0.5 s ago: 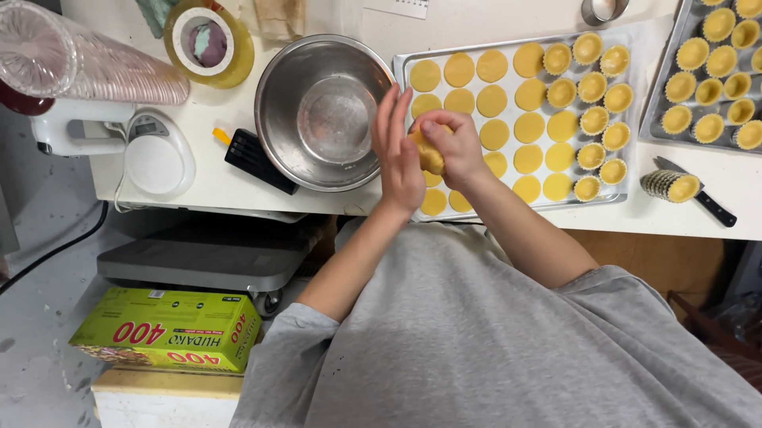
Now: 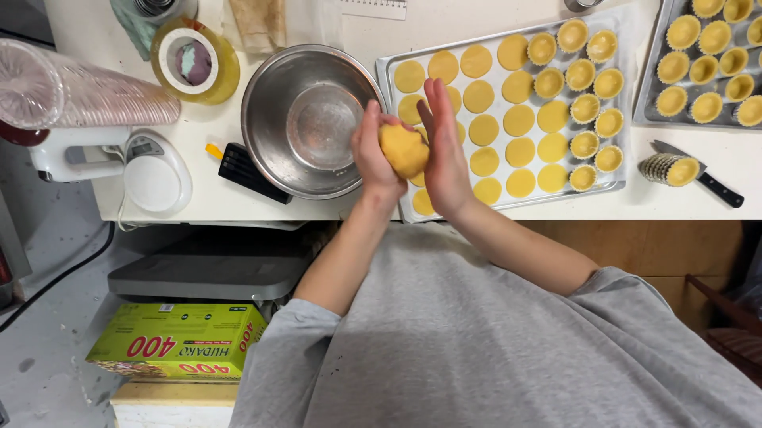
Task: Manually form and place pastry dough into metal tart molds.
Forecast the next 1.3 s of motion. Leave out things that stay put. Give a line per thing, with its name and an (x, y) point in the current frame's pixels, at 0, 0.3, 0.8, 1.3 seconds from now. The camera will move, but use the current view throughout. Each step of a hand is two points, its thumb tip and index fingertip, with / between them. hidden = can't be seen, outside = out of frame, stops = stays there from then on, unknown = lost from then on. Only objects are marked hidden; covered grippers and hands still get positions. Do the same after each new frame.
ball of yellow pastry dough: (404, 151) (417, 156) (407, 142) (430, 163)
left hand: (369, 107)/(396, 120) (388, 130)/(394, 93) (398, 109)/(404, 120) (447, 172)/(438, 114)
right hand: (441, 132)/(434, 84) (419, 128)/(400, 123) (468, 112)/(412, 97) (421, 132)/(408, 130)

